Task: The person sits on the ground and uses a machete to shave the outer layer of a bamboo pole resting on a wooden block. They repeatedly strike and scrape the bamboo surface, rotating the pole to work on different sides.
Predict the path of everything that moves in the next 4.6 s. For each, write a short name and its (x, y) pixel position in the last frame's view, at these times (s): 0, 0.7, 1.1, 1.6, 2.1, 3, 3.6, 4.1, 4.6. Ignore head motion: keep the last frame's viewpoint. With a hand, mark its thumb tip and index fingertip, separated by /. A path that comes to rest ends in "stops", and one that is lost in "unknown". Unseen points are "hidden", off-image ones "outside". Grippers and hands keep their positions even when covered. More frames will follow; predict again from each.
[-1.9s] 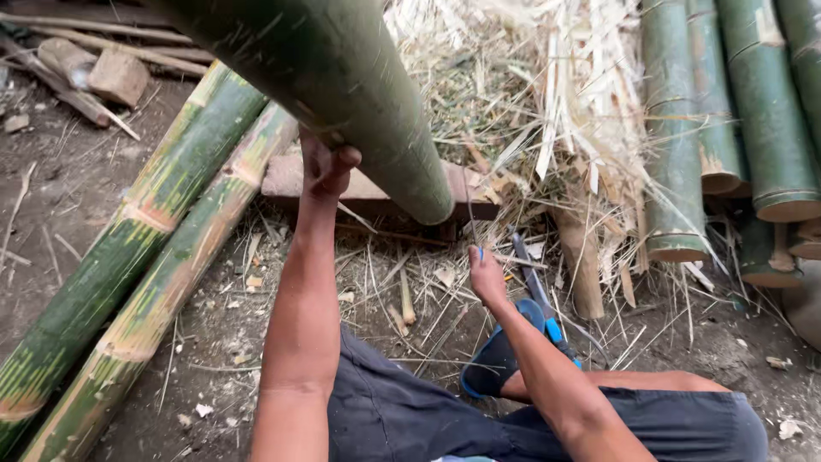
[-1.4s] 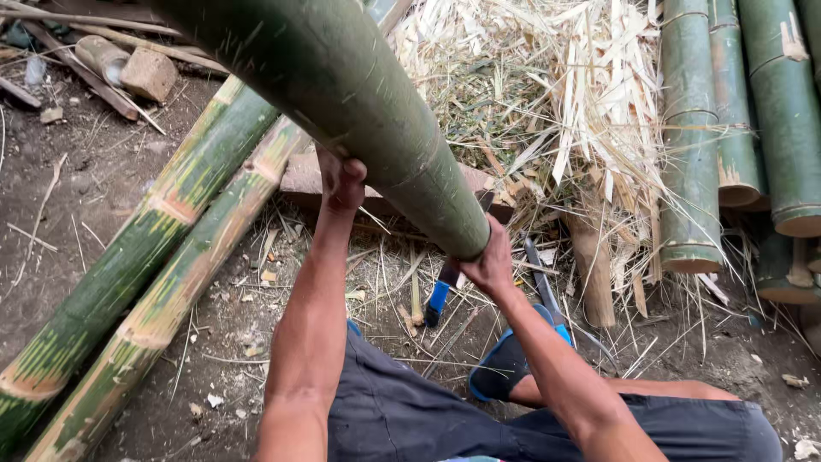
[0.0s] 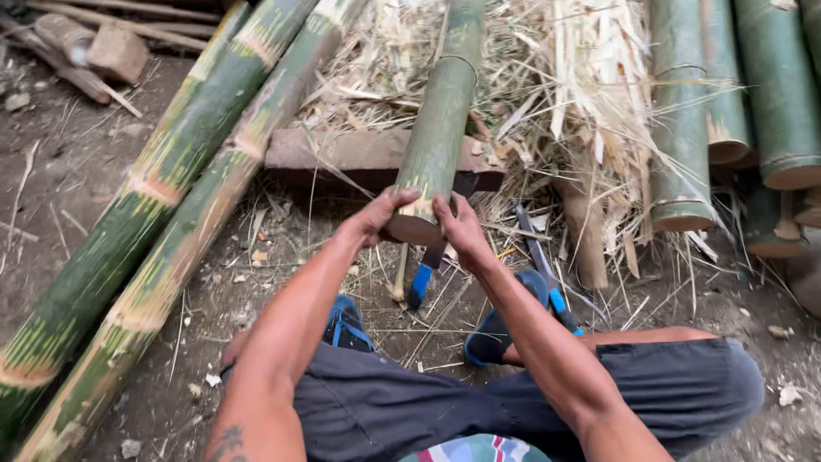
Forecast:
green bamboo pole: (445, 109) (380, 135) (383, 128) (318, 153) (302, 158) (303, 156) (294, 159) (303, 150) (304, 156)
machete with blue handle: (436, 250) (417, 249) (413, 247) (333, 185) (296, 151) (351, 109) (272, 151) (279, 175) (244, 199)
left hand: (416, 195)/(418, 193) (325, 216)/(329, 220) (340, 197)/(362, 218) (273, 266)/(238, 212) (286, 275)/(235, 213) (267, 275)/(218, 219) (279, 248)/(234, 217) (283, 247)/(236, 211) (297, 249)/(239, 210)
right hand: (439, 204)/(443, 198) (419, 261)/(427, 270) (425, 266)/(432, 262) (398, 217)/(411, 214) (396, 189)/(414, 184) (418, 130)/(440, 138) (376, 188)/(397, 181) (388, 178)/(407, 171) (369, 214)/(387, 203)

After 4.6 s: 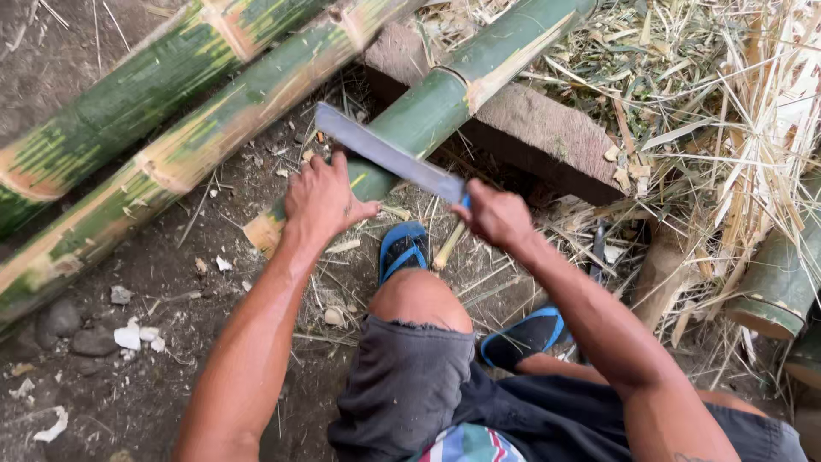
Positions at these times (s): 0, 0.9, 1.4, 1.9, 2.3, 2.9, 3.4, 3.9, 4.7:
green bamboo pole: (430, 109) (432, 118) (439, 103) (439, 116) (435, 112) (444, 113) (448, 113) (455, 121) (460, 126)
machete with blue handle: (400, 162) (485, 115) (450, 141) (543, 94) (494, 121) (473, 124) (550, 103) (544, 93) (545, 116)
left hand: (376, 208)/(330, 136) (382, 209)/(341, 140) (391, 215)/(351, 146) (390, 209)/(349, 148) (390, 215)/(346, 150) (395, 222)/(352, 152) (401, 225)/(358, 155) (404, 228)/(366, 157) (406, 212)/(368, 155)
right hand: (459, 200)/(480, 194) (497, 173)/(521, 180) (501, 183)/(524, 179) (537, 130)/(550, 147) (495, 177)/(520, 175) (510, 168)/(531, 173) (546, 141)/(563, 157) (538, 147)/(559, 167) (561, 155)/(577, 166)

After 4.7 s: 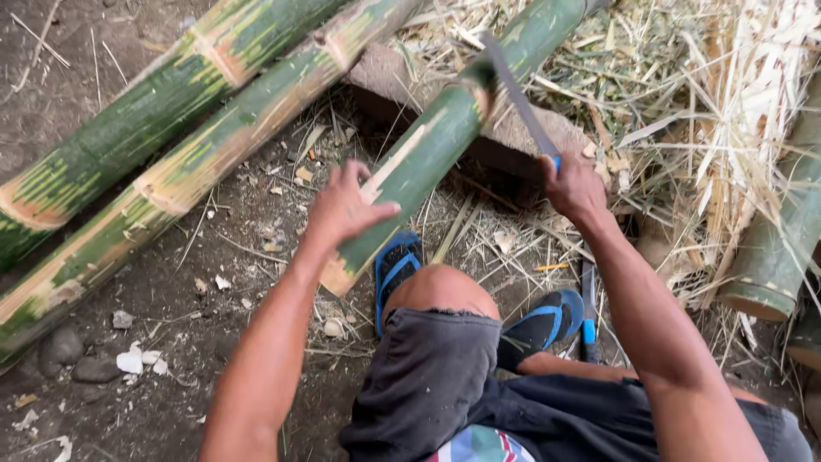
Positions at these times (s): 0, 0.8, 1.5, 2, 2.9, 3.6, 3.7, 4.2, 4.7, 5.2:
green bamboo pole: (445, 128) (450, 126) (460, 119) (457, 127) (462, 136) (432, 128) (424, 138) (425, 142) (426, 135) (437, 140)
machete with blue handle: (526, 113) (555, 87) (460, 150) (434, 182) (543, 126) (441, 164) (522, 118) (519, 119) (441, 169) (436, 186)
left hand: (400, 215)/(359, 162) (410, 218)/(369, 161) (415, 218)/(374, 163) (418, 221)/(375, 162) (410, 189)/(404, 174) (368, 209)/(358, 176) (368, 211)/(355, 174) (377, 219)/(358, 174) (378, 221)/(353, 165) (391, 224)/(354, 161)
right hand: (545, 149)/(562, 158) (567, 127)/(574, 146) (519, 178)/(539, 175) (487, 212)/(513, 201) (542, 182)/(560, 190) (488, 203)/(504, 196) (520, 163)/(532, 174) (523, 163)/(536, 178) (497, 193)/(513, 197) (503, 208)/(525, 203)

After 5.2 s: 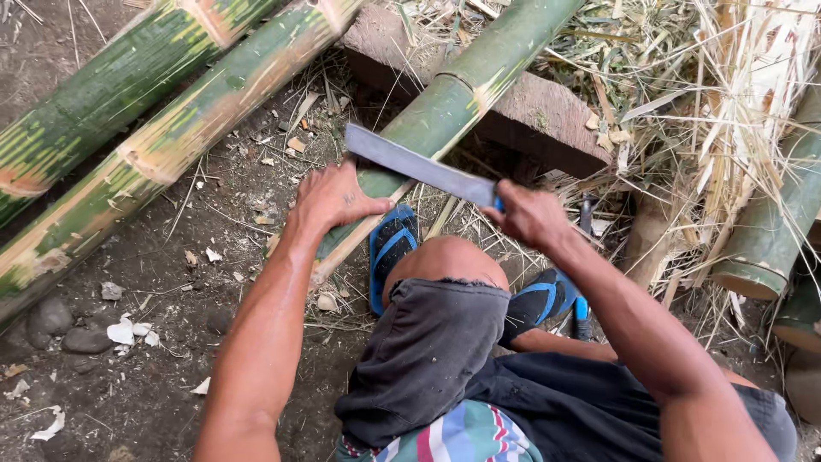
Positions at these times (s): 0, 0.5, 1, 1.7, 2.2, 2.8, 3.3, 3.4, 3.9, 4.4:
green bamboo pole: (434, 122) (442, 130) (432, 131) (442, 129) (450, 131) (452, 128) (444, 123) (456, 123) stops
machete with blue handle: (431, 171) (591, 113) (496, 115) (508, 127) (545, 108) (525, 113) (484, 132) (552, 95) (482, 143) (564, 119)
left hand: (386, 208)/(348, 143) (385, 196)/(355, 164) (381, 195)/(373, 166) (395, 202)/(378, 167) (401, 206)/(379, 163) (387, 193)/(378, 165) (398, 207)/(368, 171) (399, 208)/(368, 158) (394, 202)/(369, 163) (393, 198)/(370, 166)
right hand: (498, 193)/(520, 188) (586, 130)/(590, 156) (504, 181)/(526, 183) (518, 167)/(538, 172) (556, 147)/(571, 161) (536, 176)/(560, 171) (518, 170)/(540, 171) (545, 154)/(559, 166) (520, 179)/(539, 183) (558, 157)/(557, 165)

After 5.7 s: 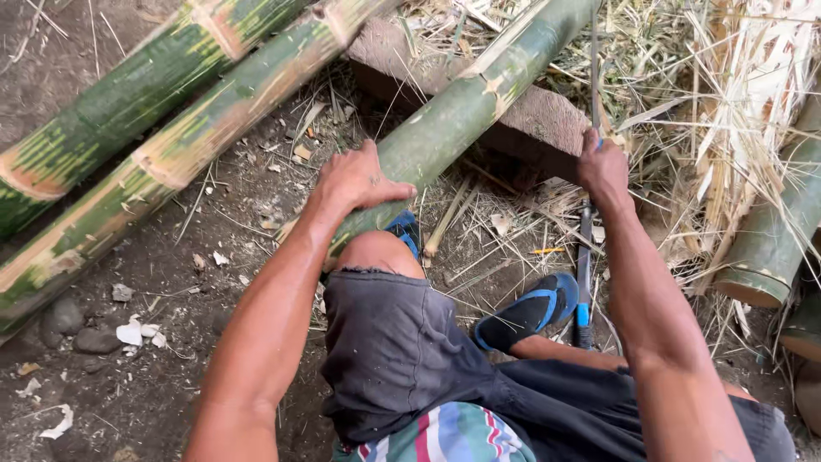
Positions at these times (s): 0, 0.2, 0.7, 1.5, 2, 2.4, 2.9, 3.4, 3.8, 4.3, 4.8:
green bamboo pole: (449, 122) (457, 113) (454, 122) (450, 116) (450, 110) (456, 116) (451, 118) (461, 117) (456, 117) (426, 125) (408, 134)
machete with blue handle: (595, 90) (452, 152) (529, 116) (487, 122) (486, 130) (414, 142) (494, 86) (436, 136) (426, 145) (504, 79) (524, 91)
left hand: (407, 196)/(361, 148) (409, 193)/(365, 155) (394, 175)/(375, 159) (403, 203)/(364, 144) (403, 204)/(366, 148) (414, 206)/(372, 139) (417, 209)/(374, 140) (421, 213)/(381, 144) (402, 220)/(368, 154) (361, 247)/(330, 185) (369, 225)/(334, 160)
right hand: (571, 136)/(571, 161) (513, 183)/(529, 179) (532, 184)/(551, 187) (507, 153)/(524, 155) (513, 172)/(527, 170) (495, 164)/(499, 159) (506, 144)/(525, 151) (499, 163)/(518, 159) (487, 176)/(511, 167) (494, 156)/(515, 165) (525, 153)/(548, 156)

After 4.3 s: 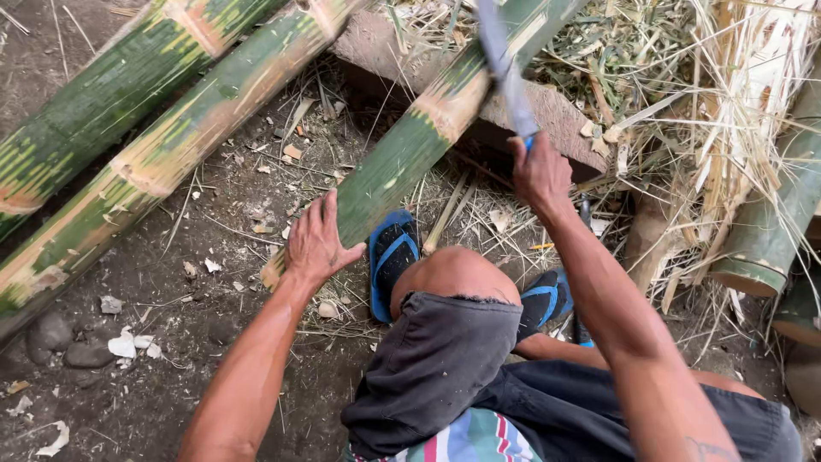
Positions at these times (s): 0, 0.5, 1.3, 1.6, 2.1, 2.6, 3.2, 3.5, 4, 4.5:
green bamboo pole: (427, 126) (408, 135) (385, 140) (404, 147) (431, 158) (437, 152) (432, 155) (429, 156) stops
machete with blue handle: (508, 74) (529, 87) (501, 92) (470, 94) (534, 98) (510, 107) (629, 87) (567, 94) (604, 79) (646, 75)
left hand: (364, 253)/(329, 191) (371, 230)/(332, 165) (363, 210)/(337, 143) (376, 223)/(367, 175) (391, 242)/(367, 172) (378, 233)/(356, 173) (376, 237)/(351, 177) (374, 236)/(355, 181) (377, 236)/(352, 178) (376, 238)/(348, 179)
right hand: (499, 156)/(520, 164) (530, 150)/(554, 153) (504, 168)/(533, 164) (492, 167)/(517, 153) (529, 148)/(529, 155) (515, 159)/(523, 158) (577, 116)/(582, 114) (554, 126)/(558, 120) (577, 101)/(584, 102) (614, 93)/(623, 92)

